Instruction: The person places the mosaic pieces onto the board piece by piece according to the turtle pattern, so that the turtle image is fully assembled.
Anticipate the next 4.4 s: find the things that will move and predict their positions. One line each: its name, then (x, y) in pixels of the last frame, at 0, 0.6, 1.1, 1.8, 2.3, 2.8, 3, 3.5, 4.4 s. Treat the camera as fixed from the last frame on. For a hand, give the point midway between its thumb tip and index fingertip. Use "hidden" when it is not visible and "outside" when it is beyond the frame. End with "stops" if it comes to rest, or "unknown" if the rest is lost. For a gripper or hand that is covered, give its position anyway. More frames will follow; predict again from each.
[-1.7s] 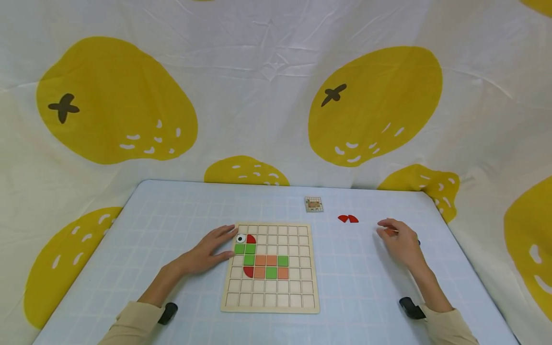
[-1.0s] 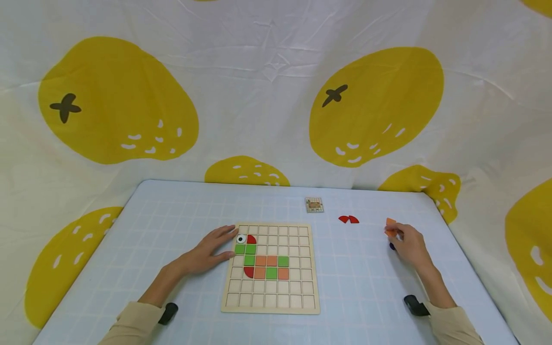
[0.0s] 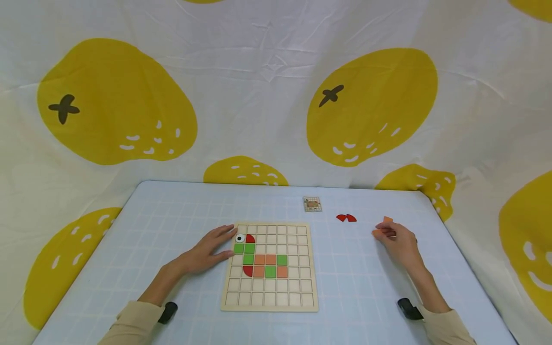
orange square tile: (377, 233) (360, 235) (342, 238) (309, 247) (296, 256) (292, 260) stops
right hand: (377, 233) (363, 235) (343, 238) (309, 248) (296, 258) (292, 262) (293, 262) (296, 262) (310, 261)

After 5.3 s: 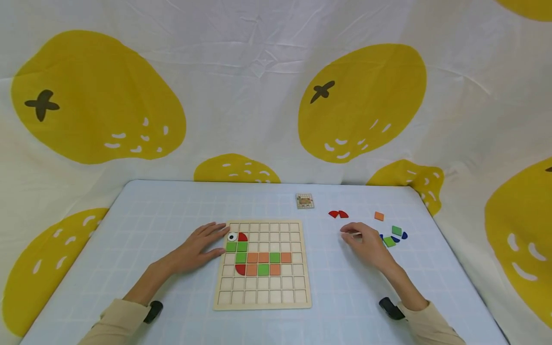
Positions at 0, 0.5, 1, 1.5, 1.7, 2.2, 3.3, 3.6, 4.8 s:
light green square tile: (389, 241) (389, 242) (389, 242) (389, 242) (388, 241) (381, 244) (337, 243) (325, 245) (288, 267)
right hand: (343, 235) (366, 234) (384, 243) (390, 247) (390, 247) (383, 245) (339, 244) (328, 248) (289, 269)

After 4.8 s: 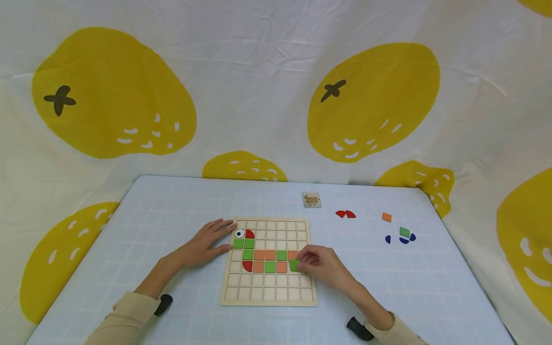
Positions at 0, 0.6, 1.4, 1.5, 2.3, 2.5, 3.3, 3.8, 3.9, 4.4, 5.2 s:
teal green square tile: (405, 232) (405, 232) (405, 232) (405, 232) (405, 232) (405, 232) (405, 230) (404, 230) (404, 230) (400, 231) (381, 229)
right hand: (296, 267) (294, 269) (320, 251) (325, 249) (365, 234) (373, 232) (403, 231) (409, 234) (408, 234) (403, 234) (382, 231)

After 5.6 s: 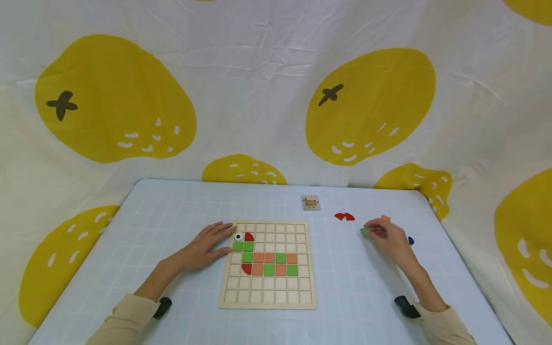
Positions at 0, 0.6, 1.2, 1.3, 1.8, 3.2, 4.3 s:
teal green square tile: (364, 231) (341, 232) (319, 231) (316, 231) (296, 235) (269, 247) (270, 248)
right hand: (367, 232) (344, 232) (320, 233) (317, 233) (296, 236) (269, 248) (301, 232)

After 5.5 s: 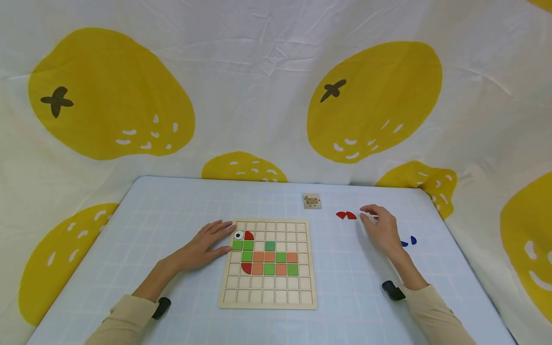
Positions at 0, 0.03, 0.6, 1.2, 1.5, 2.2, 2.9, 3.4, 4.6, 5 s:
orange square tile: (388, 219) (388, 219) (388, 219) (388, 219) (385, 218) (372, 223) (347, 224) (329, 224) (289, 236) (283, 242)
right hand: (362, 213) (363, 212) (381, 214) (387, 219) (385, 220) (372, 221) (348, 224) (330, 226) (288, 238) (282, 243)

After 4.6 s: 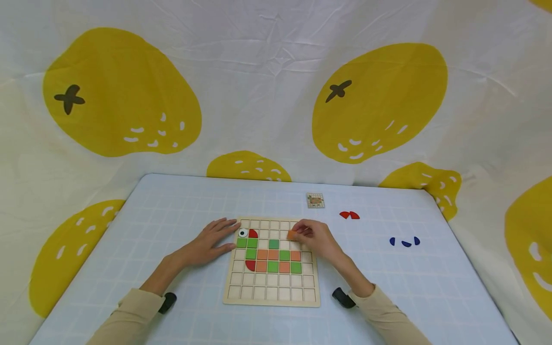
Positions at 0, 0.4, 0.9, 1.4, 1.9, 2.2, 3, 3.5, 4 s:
orange square tile: (292, 235) (287, 240) stops
right hand: (292, 236) (286, 241) (285, 245) (301, 234) (323, 226) (335, 221) (344, 217) (345, 216) (341, 220)

